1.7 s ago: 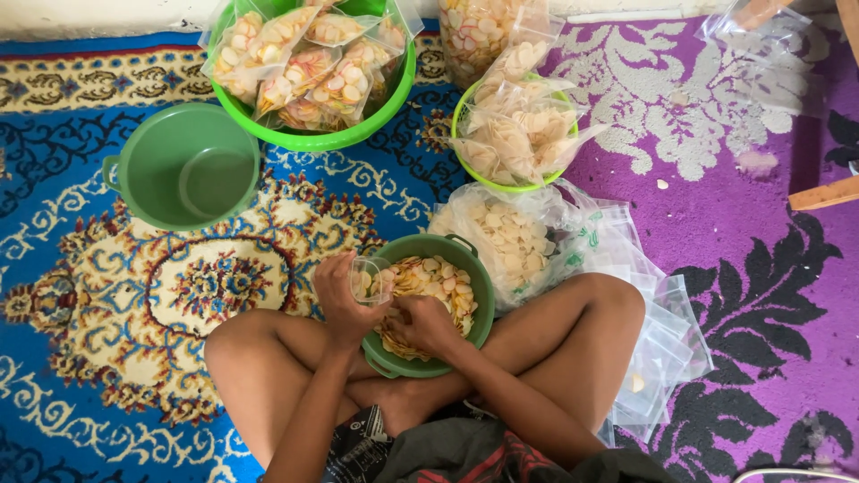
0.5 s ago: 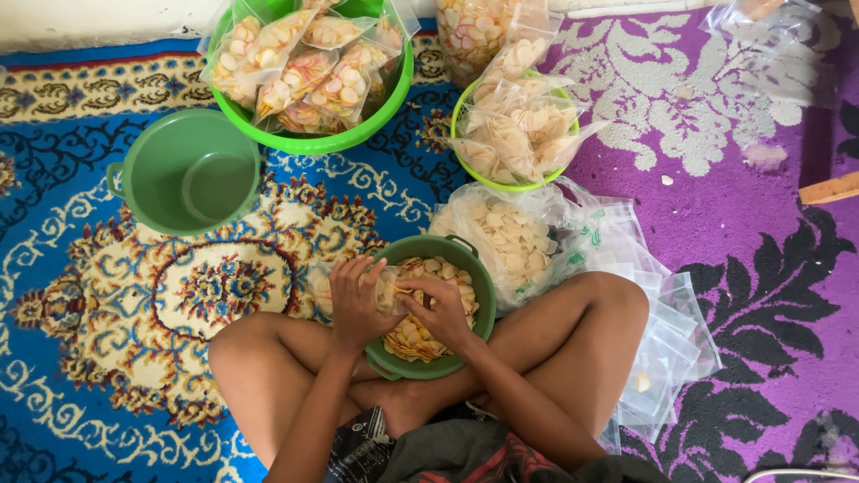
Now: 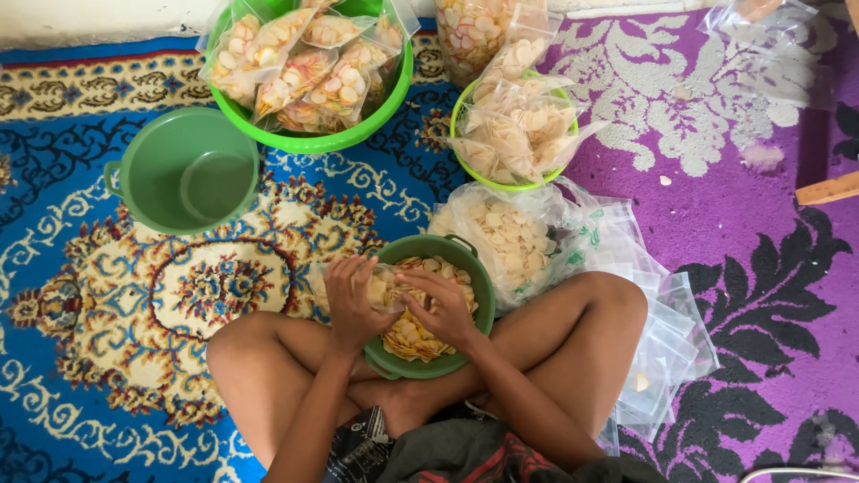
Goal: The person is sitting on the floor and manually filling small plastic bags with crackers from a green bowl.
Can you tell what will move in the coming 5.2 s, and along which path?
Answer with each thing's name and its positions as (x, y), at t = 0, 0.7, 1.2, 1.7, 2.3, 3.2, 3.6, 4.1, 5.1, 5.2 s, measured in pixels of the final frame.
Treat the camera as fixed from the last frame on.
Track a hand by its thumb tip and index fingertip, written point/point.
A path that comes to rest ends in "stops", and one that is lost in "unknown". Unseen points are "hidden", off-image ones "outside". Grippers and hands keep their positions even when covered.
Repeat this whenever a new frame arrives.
left hand: (411, 293)/(375, 255) (395, 284)/(353, 251) stops
right hand: (405, 291)/(396, 274) (402, 315)/(411, 307) (407, 308)/(409, 301) (408, 302)/(411, 291) (425, 278)/(422, 259) (426, 320)/(432, 306) (415, 341)/(409, 325) (409, 342)/(410, 324) (424, 302)/(423, 293) (430, 292)/(429, 284)

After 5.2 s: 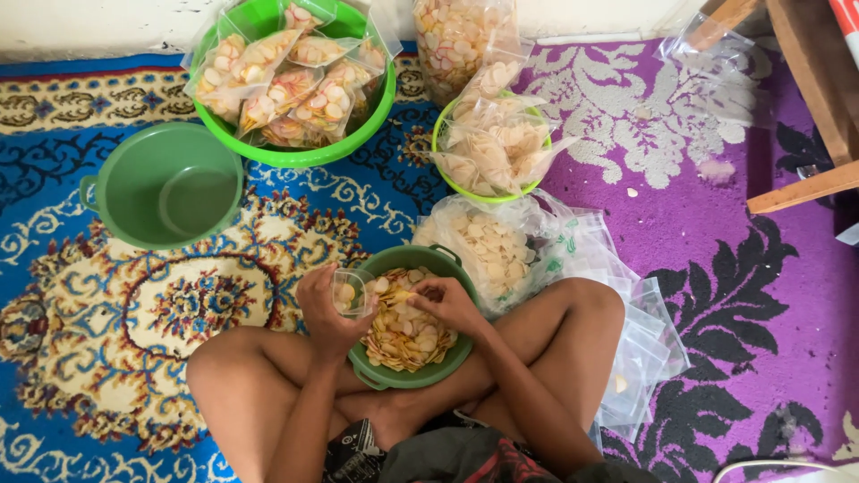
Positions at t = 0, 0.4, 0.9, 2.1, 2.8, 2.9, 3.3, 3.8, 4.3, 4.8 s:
small clear plastic bag of crackers: (350, 293) (358, 294) (359, 294) (314, 315) (313, 322) (312, 312) (333, 283) (346, 284) (361, 288) (367, 286)
left hand: (380, 296)/(335, 264) (387, 300)/(345, 264) (385, 298)/(345, 263) (358, 332)/(277, 272) (314, 353)/(297, 267) (343, 341)/(291, 261) (359, 289)/(321, 257) (373, 287)/(337, 250) (388, 291)/(349, 256) (392, 291)/(354, 254)
right hand: (412, 302)/(411, 295) (413, 285)/(413, 279) (418, 297)/(416, 285) (359, 371)/(355, 260) (351, 378)/(346, 287) (381, 319)/(396, 243) (420, 309)/(424, 295) (407, 330)/(407, 306) (414, 305)/(414, 294) (419, 288)/(422, 279)

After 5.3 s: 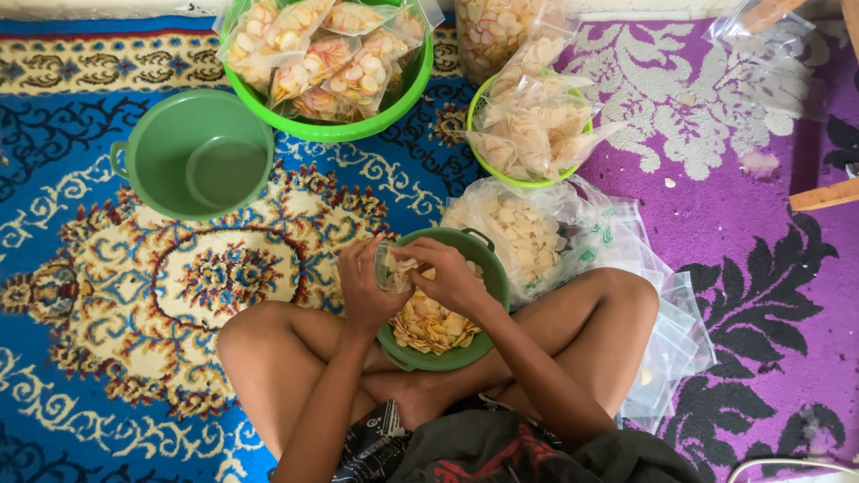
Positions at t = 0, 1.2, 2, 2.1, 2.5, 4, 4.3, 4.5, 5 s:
small clear plastic bag of crackers: (392, 268) (389, 268) (389, 269) (389, 269) (384, 269) (382, 270) (379, 273) (377, 271) (362, 270)
left hand: (417, 272)/(382, 234) (415, 273)/(377, 234) (414, 273)/(381, 234) (411, 270)/(381, 234) (410, 273)/(373, 236) (408, 273)/(368, 235) (405, 275)/(367, 238) (403, 274)/(362, 238) (394, 271)/(343, 238)
right hand: (410, 270)/(393, 251) (429, 303)/(429, 295) (408, 270)/(418, 259) (405, 272)/(410, 261) (422, 300)/(426, 285) (417, 281)/(415, 269) (413, 276)/(417, 273) (417, 259)/(412, 260) (415, 254)/(410, 244)

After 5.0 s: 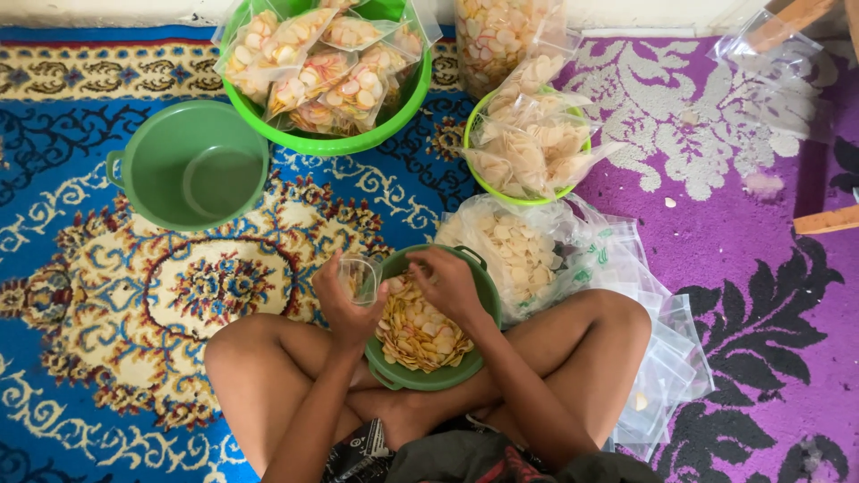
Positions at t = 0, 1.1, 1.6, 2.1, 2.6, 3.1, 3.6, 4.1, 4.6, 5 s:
small clear plastic bag of crackers: (358, 282) (366, 280) (374, 278) (377, 277) stops
left hand: (390, 283)/(340, 250) (394, 283)/(349, 249) (400, 281)/(358, 246) (402, 281)/(363, 245) stops
right hand: (411, 267)/(406, 257) (400, 285)/(403, 274) (421, 263)/(419, 255) (432, 265)/(428, 255) (425, 266)/(415, 250) (452, 333)/(447, 315) (440, 347)/(421, 316) (434, 343)/(427, 338) (441, 282)/(432, 289) (451, 280)/(426, 279)

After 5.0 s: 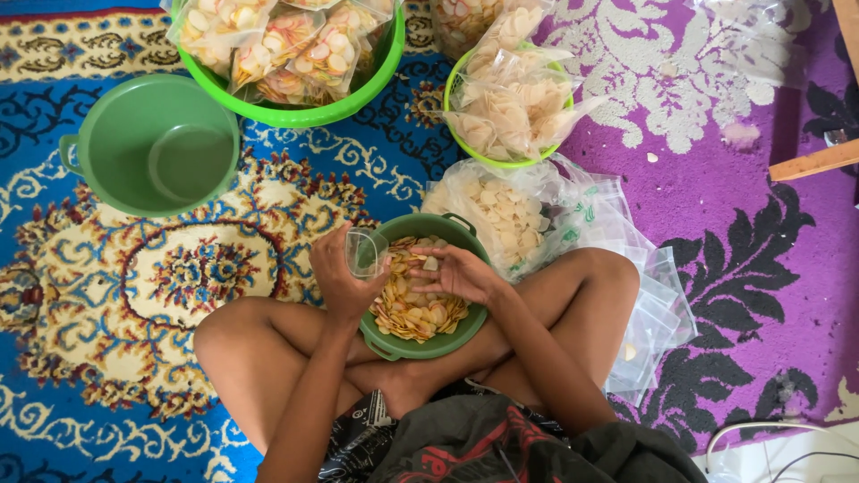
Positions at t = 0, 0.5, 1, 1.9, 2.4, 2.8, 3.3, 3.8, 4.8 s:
right hand: (436, 251)/(410, 252) (427, 262)/(416, 244) (431, 251)/(398, 211) (427, 298)/(428, 271) (419, 293)/(425, 287) (428, 274)/(425, 268) (408, 243)/(408, 234) (427, 256)/(421, 245) (426, 291)/(419, 278)

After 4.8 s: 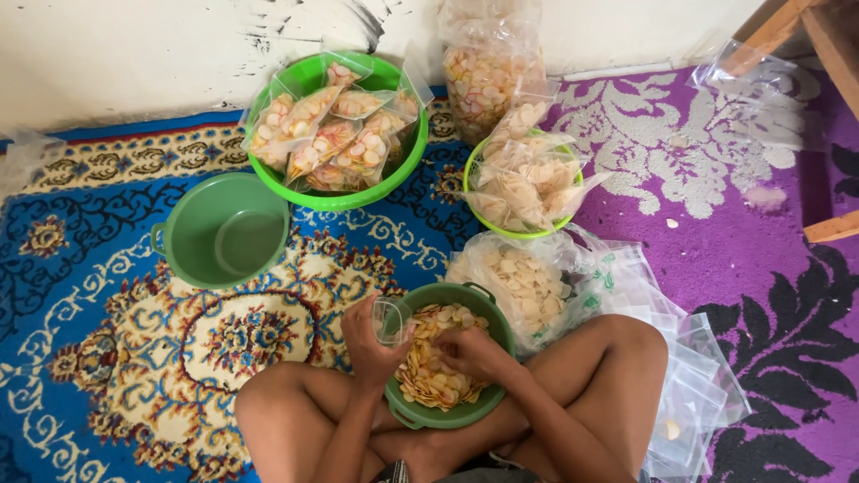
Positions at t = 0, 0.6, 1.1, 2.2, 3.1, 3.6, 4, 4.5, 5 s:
left hand: (416, 324)/(374, 291) (420, 325)/(381, 290) (430, 334)/(392, 294) (429, 332)/(392, 293) (430, 331)/(393, 293) (431, 327)/(393, 290) (430, 327)/(391, 290) (435, 329)/(402, 293) (429, 330)/(407, 296)
right hand: (444, 360)/(437, 347) (454, 310)/(451, 292) (429, 315)/(432, 296) (450, 338)/(452, 331) (450, 353)/(444, 348) (435, 313)/(432, 311) (438, 295)/(444, 291) (421, 331)/(424, 321) (416, 328)/(416, 321)

